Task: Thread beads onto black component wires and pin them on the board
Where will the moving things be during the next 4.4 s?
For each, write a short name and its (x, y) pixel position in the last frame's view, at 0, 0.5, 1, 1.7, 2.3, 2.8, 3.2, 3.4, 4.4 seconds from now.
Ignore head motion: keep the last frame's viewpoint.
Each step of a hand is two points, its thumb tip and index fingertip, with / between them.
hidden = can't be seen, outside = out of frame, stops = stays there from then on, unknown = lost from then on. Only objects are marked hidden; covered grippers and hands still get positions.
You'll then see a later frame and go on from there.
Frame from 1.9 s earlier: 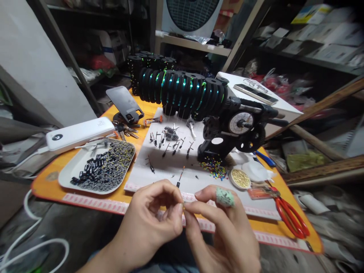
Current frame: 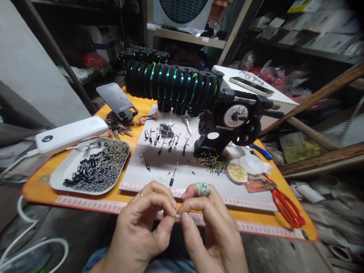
thin line with black sleeve and beads: (172, 182) (170, 181) (173, 180) (177, 182) (171, 183) (178, 179) (189, 171) (180, 166) (183, 166)
left hand: (178, 209)/(175, 222) (177, 208)/(172, 219) (177, 208)/(174, 216) (179, 211)/(176, 221) (178, 215)/(176, 224) (175, 204)/(168, 210) (167, 207)/(186, 200) (175, 191)/(185, 194) (168, 188)/(172, 196)
right hand: (188, 212)/(180, 219) (185, 219)/(183, 212) (187, 214)/(181, 221) (184, 213)/(178, 221) (188, 224)/(181, 214) (193, 213)/(188, 214) (194, 204)/(193, 207) (196, 198)/(193, 199) (192, 200)/(188, 197)

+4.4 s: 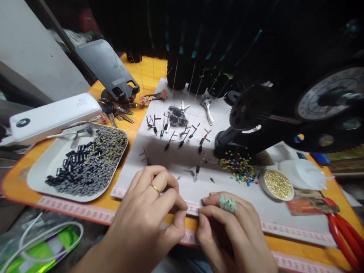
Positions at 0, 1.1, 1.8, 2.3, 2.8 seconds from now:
thin line with black sleeve and beads: (197, 169) (202, 173) (207, 174) (213, 209) (199, 210)
left hand: (175, 200)/(180, 214) (174, 199)/(182, 211) (175, 206)/(185, 220) (224, 258)/(237, 264) (218, 245)/(237, 261)
right hand: (206, 216)/(202, 214) (222, 218)/(218, 219) unknown

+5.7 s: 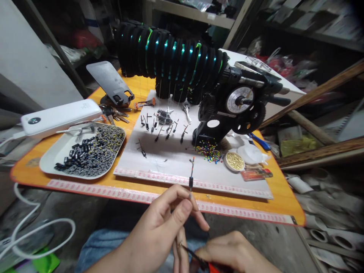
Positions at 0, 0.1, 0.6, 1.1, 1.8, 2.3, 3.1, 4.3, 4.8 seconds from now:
thin line with black sleeve and beads: (191, 182) (191, 182) (192, 182) (185, 178) (186, 167) (195, 163) (192, 159) hidden hidden
left hand: (192, 198)/(195, 215) (192, 198)/(196, 215) (193, 197)/(198, 215) (181, 191)/(186, 209) (183, 193)/(193, 206) unknown

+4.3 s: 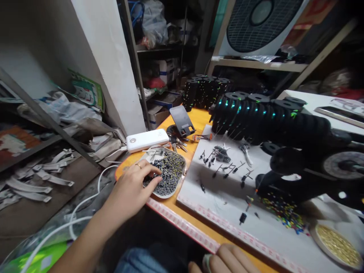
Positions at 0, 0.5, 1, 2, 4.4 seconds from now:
thin line with black sleeve and beads: hidden hidden (241, 204) (247, 212) (255, 207)
left hand: (159, 176)/(160, 177) (162, 174)/(160, 178) (225, 241)/(221, 249) (226, 260)/(224, 269) outside/(242, 254)

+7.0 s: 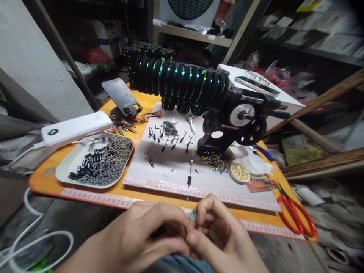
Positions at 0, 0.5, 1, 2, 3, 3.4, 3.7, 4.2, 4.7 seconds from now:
thin line with black sleeve and beads: (189, 180) (188, 172) (192, 178) (171, 178) (177, 173) (176, 172) (175, 171) (174, 172) (178, 174)
left hand: (189, 248)/(192, 238) (169, 211)/(173, 205) (194, 211)/(220, 202) (174, 200)/(177, 213) (186, 193)/(193, 199) (184, 192)/(184, 199) (184, 192)/(186, 199) (177, 196)/(182, 205) (176, 198)/(180, 200)

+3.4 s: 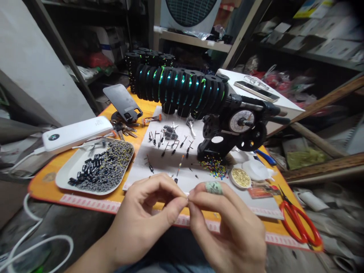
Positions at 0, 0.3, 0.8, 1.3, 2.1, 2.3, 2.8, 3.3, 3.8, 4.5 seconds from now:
thin line with black sleeve and beads: (176, 180) (175, 178) (174, 179) (178, 181) (175, 176) (177, 175) (176, 178) (178, 178) (179, 178) (185, 169)
left hand: (184, 200)/(184, 209) (184, 200)/(186, 208) (177, 204)/(182, 214) (176, 206)/(180, 209) (177, 204)/(189, 205) (176, 199)/(186, 202) (184, 201)/(182, 209) (184, 202)/(183, 208) (182, 204)/(187, 209) (170, 190)/(176, 193)
right hand: (196, 203)/(191, 204) (198, 210)/(191, 214) (195, 210)/(190, 213) (192, 211)/(187, 208) (195, 205)/(192, 207) (194, 204)/(189, 204) (188, 204)/(182, 209) (194, 210)/(188, 200) (199, 209)/(191, 206) (191, 196)/(186, 197)

